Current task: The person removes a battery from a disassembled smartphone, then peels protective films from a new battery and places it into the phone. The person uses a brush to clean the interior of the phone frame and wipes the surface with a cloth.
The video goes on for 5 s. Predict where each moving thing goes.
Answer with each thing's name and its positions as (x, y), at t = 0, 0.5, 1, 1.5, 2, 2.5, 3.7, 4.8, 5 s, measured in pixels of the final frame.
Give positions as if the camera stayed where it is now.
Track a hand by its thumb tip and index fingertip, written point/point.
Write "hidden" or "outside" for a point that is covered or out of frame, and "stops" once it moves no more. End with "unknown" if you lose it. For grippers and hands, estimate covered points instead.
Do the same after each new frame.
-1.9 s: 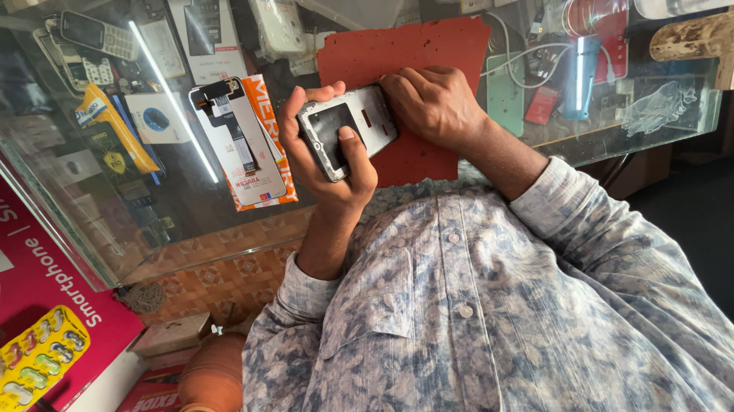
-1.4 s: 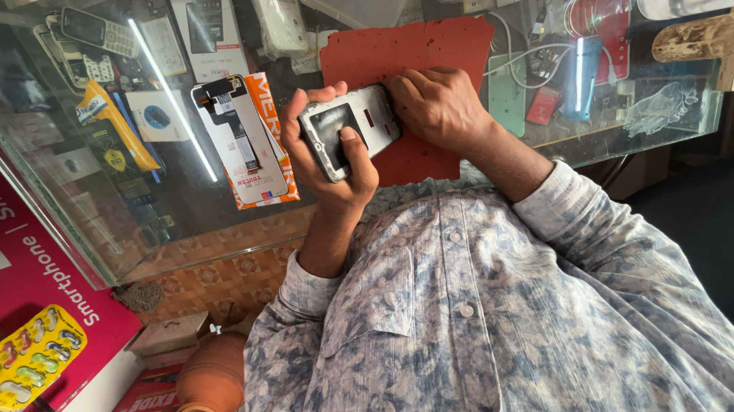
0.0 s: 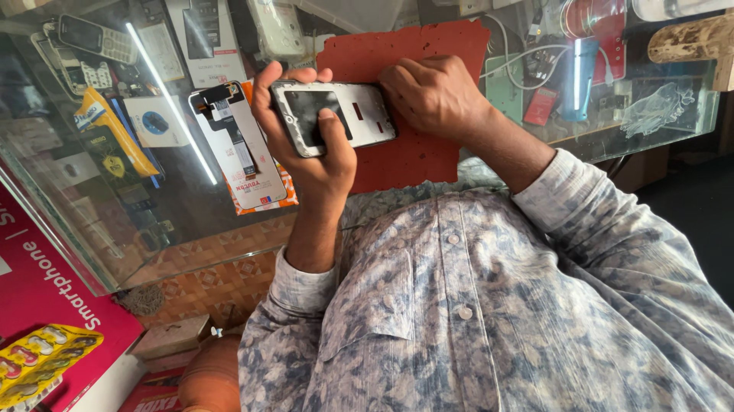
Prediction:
smartphone frame: (335, 118) (327, 109) (329, 112) (352, 142) (370, 149) (360, 100) (366, 115) stops
small stained nozzle bottle: (689, 39) (689, 39) (689, 39) (689, 39) (689, 39) (689, 39) (428, 89) (441, 103) (459, 136)
left hand: (326, 114)/(280, 71) (315, 105)/(267, 59) (314, 108)/(264, 68) (348, 147)/(304, 128) (367, 158)/(333, 151) (343, 64)/(327, 44) (355, 72)/(345, 55) stops
right hand: (388, 90)/(389, 79) (380, 86)/(381, 81) (389, 89)/(387, 80) (402, 121)/(403, 113) (424, 119)/(424, 112) (461, 97)/(467, 63) (421, 104)/(425, 59) (434, 117)/(441, 78) (451, 150)/(458, 112)

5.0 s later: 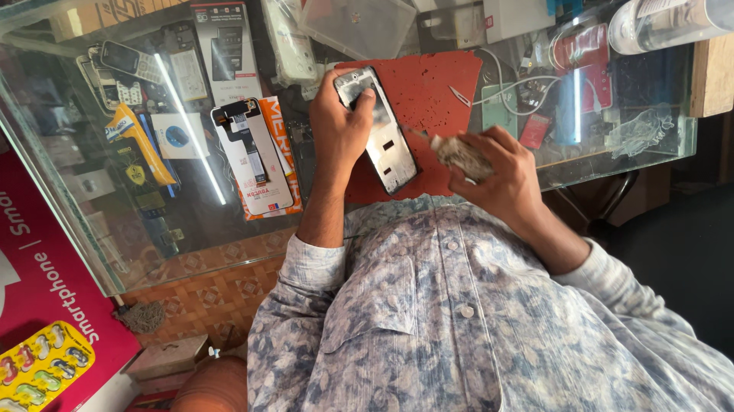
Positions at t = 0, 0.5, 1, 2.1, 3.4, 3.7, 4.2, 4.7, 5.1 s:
smartphone frame: (376, 129) (370, 105) (367, 106) (367, 115) (386, 133) (404, 118) (403, 131) (377, 122) (371, 122)
small stained nozzle bottle: (463, 156) (470, 197) (471, 189) (515, 139) (665, 64) stops
green toothbrush: hidden hidden hidden hidden outside outside outside outside (368, 59)
left hand: (368, 91)/(361, 77) (356, 77)/(341, 58) (353, 80)/(338, 59) (356, 78)/(340, 61) (383, 96)/(368, 77) (404, 81)/(393, 61) (403, 92)/(389, 75) (370, 83)/(361, 64) (361, 79)/(353, 70)
right hand: (456, 169)/(462, 134) (466, 210)/(466, 171) (464, 203)/(466, 167) (516, 152)/(533, 118) outside outside unknown

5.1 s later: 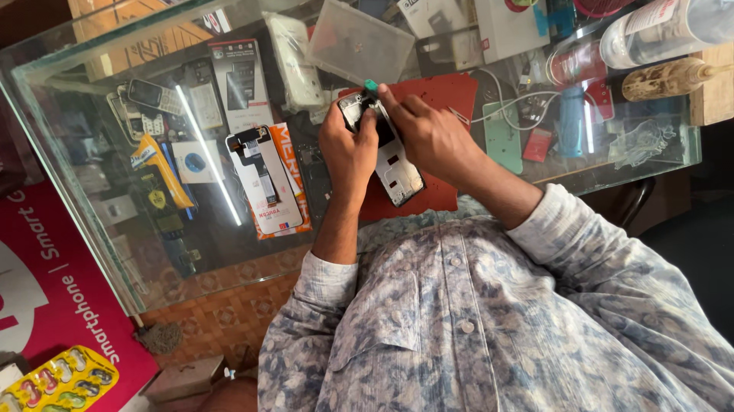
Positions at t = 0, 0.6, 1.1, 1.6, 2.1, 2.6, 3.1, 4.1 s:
smartphone frame: (382, 149) (376, 148) (376, 147) (373, 147) (375, 147) (350, 129) stops
green toothbrush: (374, 92) (390, 125) (418, 170) (419, 176) (388, 121) (423, 130) (408, 129) (419, 129)
left hand: (368, 111)/(360, 103) (361, 111)/(353, 107) (363, 112)/(355, 111) (361, 113)/(354, 104) (362, 111)/(355, 104) (327, 120)/(303, 105) (338, 131)/(313, 118) (337, 116)/(317, 101)
right hand: (407, 127)/(387, 82) (425, 150)/(396, 117) (459, 184)/(417, 158) (460, 196)/(422, 162) (424, 150)/(396, 118) (454, 171)/(434, 126) (439, 173)/(419, 132) (445, 177)/(422, 134)

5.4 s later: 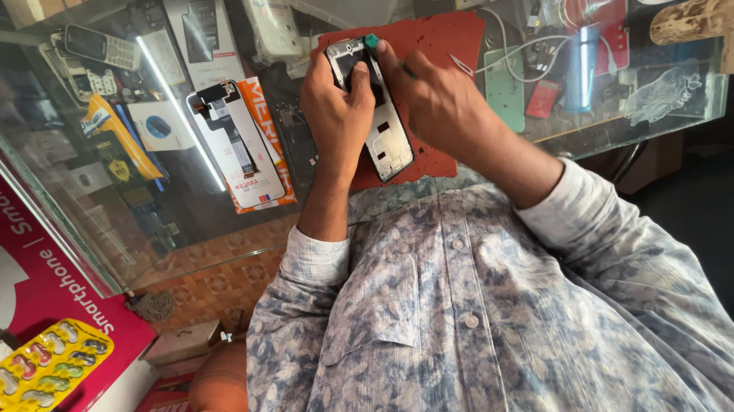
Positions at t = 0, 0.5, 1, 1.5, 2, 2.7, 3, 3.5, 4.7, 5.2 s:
smartphone frame: (370, 109) (350, 78) (352, 75) (342, 85) (423, 121) (447, 128) (445, 111) (413, 143) (438, 135) (442, 139)
green toothbrush: (374, 45) (446, 104) (420, 93) (545, 6) (556, 59) stops
left hand: (362, 65)/(353, 56) (332, 54)/(315, 35) (328, 61)/(308, 40) (317, 67)/(292, 47) (392, 146)/(379, 147) (420, 186)/(422, 183) (447, 209)/(350, 141) (397, 149)/(358, 90) (424, 141)/(404, 81) (432, 142)/(414, 87)
right hand: (420, 98)/(387, 46) (475, 162)/(457, 106) (453, 155)/(434, 103) (545, 83)/(543, 23) (447, 133)/(463, 73) (463, 123)/(466, 134) (439, 151)/(451, 146) (427, 151)/(443, 98) (459, 92)/(470, 88) (460, 95)/(475, 98)

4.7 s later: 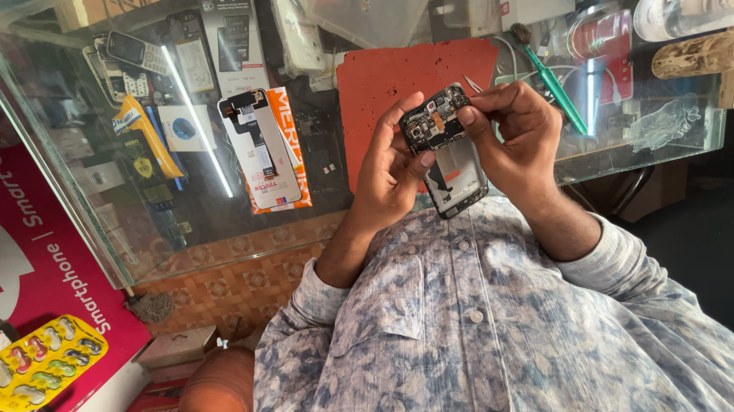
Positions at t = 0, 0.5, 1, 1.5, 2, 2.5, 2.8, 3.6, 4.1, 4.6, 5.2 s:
smartphone frame: (445, 150) (449, 153) (453, 157) (450, 156) (414, 112) (405, 119) (429, 124) (472, 134) (377, 98) (385, 93) (384, 87)
small stained nozzle bottle: (692, 57) (692, 57) (692, 57) (692, 57) (692, 57) (692, 57) (692, 57) (692, 57) (692, 57) (703, 57) (490, 89)
left hand: (432, 154)/(416, 98) (440, 155)/(425, 104) (441, 154)/(433, 110) (436, 157)/(434, 121) (413, 199)/(368, 107) (418, 188)/(411, 148) (437, 200)/(434, 162) (447, 191)/(443, 159) (390, 149)/(374, 131) (392, 143)/(375, 121) (395, 137)/(362, 76)
right hand: (467, 110)/(478, 108) (467, 114)/(482, 117) (469, 118)/(487, 120) (461, 128)/(477, 117) (452, 179)/(466, 181) (443, 188)/(436, 186) (471, 205)/(459, 168) (489, 107)/(495, 105) (546, 68)/(573, 29) (678, 87)/(733, 77) (476, 101)/(502, 64)

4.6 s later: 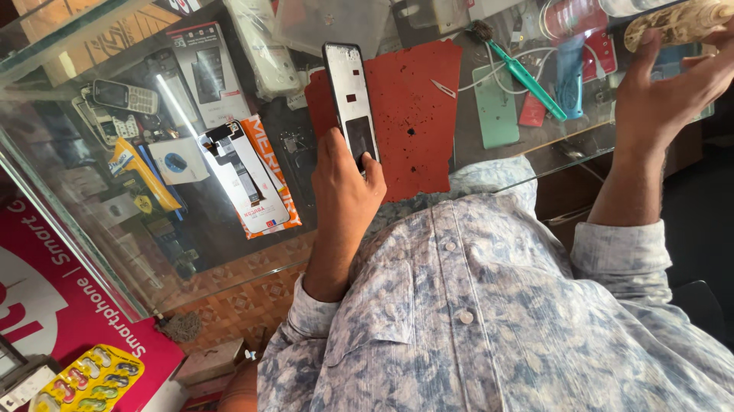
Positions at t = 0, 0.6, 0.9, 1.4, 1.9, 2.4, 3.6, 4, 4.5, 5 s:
smartphone frame: (351, 106) (349, 101) (347, 100) (347, 99) (348, 99) (347, 97) (345, 101) (341, 106) (318, 106) (318, 106)
small stained nozzle bottle: (672, 25) (448, 91) (420, 81) (416, 83) (420, 82) (415, 87) (422, 114) (454, 179) stops
left hand: (365, 154)/(344, 135) (367, 148)/(325, 93) (367, 148)/(326, 94) (365, 149)/(326, 95) (360, 146)/(327, 95) (361, 145)/(327, 94) (361, 142)/(328, 98) (356, 141)/(323, 104) (354, 148)/(313, 119) (352, 149)/(312, 117)
right hand: (652, 58)/(707, 41) (440, 102)/(458, 64) (415, 95)/(425, 57) (412, 97)/(423, 61) (414, 96)/(425, 58) (410, 101)/(420, 64) (415, 130)/(426, 91) (448, 191)/(450, 157) (446, 196)/(451, 159) (452, 186)/(461, 150)

